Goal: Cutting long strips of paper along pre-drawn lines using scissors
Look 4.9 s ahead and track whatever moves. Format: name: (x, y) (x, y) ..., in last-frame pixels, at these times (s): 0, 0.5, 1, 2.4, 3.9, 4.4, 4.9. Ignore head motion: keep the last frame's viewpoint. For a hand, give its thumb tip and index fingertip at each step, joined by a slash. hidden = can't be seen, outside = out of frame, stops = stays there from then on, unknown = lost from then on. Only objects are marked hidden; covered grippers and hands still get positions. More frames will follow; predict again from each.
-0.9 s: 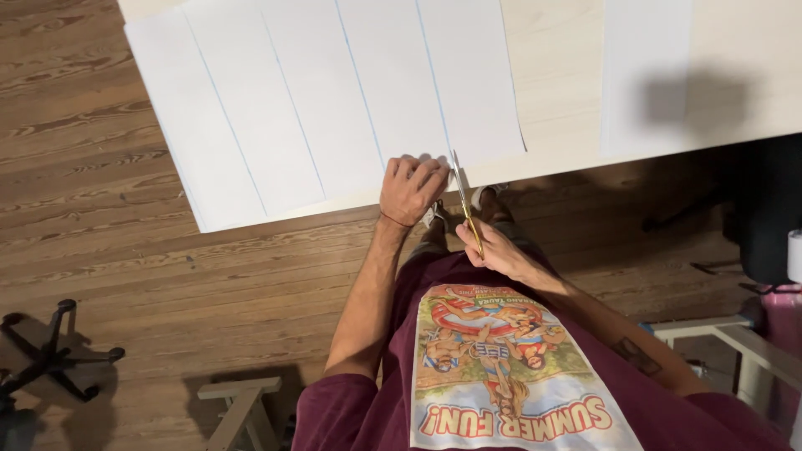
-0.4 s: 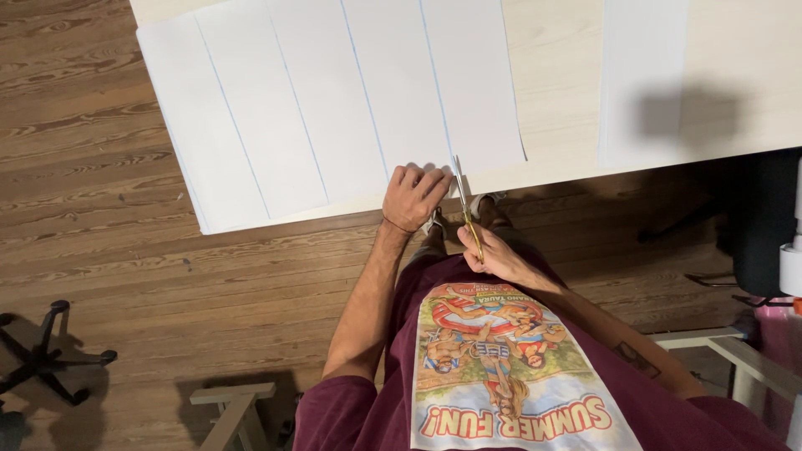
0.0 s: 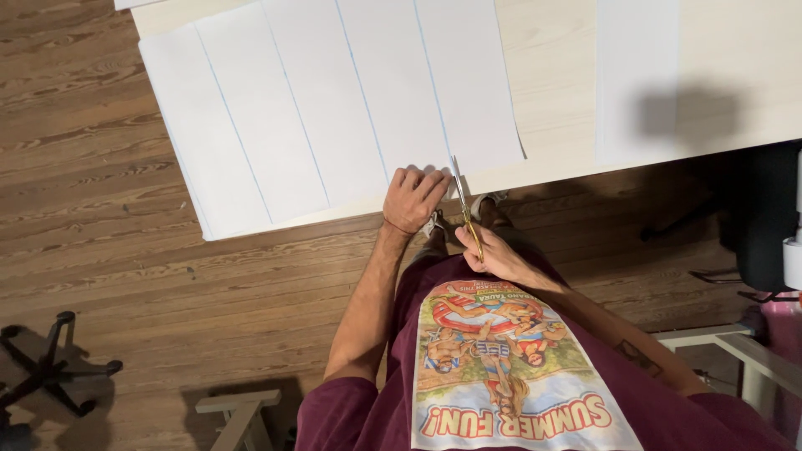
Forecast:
gold-handled scissors: (465, 209) (464, 207) (460, 194) (452, 164) (432, 94) (423, 65) (416, 47)
right hand: (459, 227)/(462, 246) (457, 225)/(452, 240) (453, 210)/(450, 228) (444, 176)/(440, 204) (420, 102)/(428, 129) (410, 75)/(422, 103) (405, 56)/(416, 83)

